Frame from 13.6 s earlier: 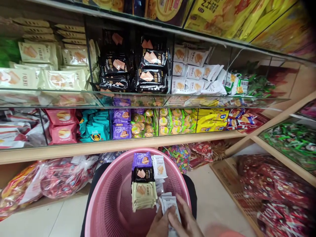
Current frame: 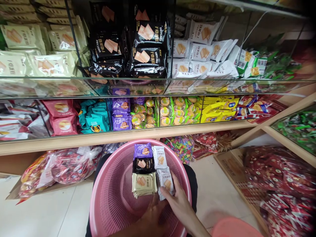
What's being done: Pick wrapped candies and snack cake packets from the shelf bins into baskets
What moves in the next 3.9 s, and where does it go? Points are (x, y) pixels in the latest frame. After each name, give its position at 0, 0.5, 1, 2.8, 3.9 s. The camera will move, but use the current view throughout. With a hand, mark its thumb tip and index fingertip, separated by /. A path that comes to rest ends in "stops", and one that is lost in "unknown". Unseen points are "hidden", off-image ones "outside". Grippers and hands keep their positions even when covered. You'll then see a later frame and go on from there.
left hand: (167, 229)/(171, 196) (166, 236)/(170, 199) (168, 234)/(172, 197) (161, 218)/(160, 208) (158, 206)/(156, 205)
right hand: (162, 185)/(169, 167) (159, 185)/(159, 174) (160, 181)/(158, 174) (164, 183)/(162, 182) (162, 182)/(160, 181)

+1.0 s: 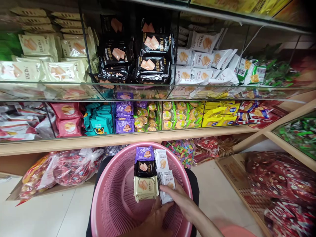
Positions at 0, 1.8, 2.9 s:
bunch of white snack cake packets: (167, 185) (168, 192) (167, 192)
left hand: outside/(174, 202) (162, 224)/(161, 213) (160, 211)/(157, 209)
right hand: (161, 185)/(160, 178) (166, 187)/(163, 186) (164, 186)/(161, 185)

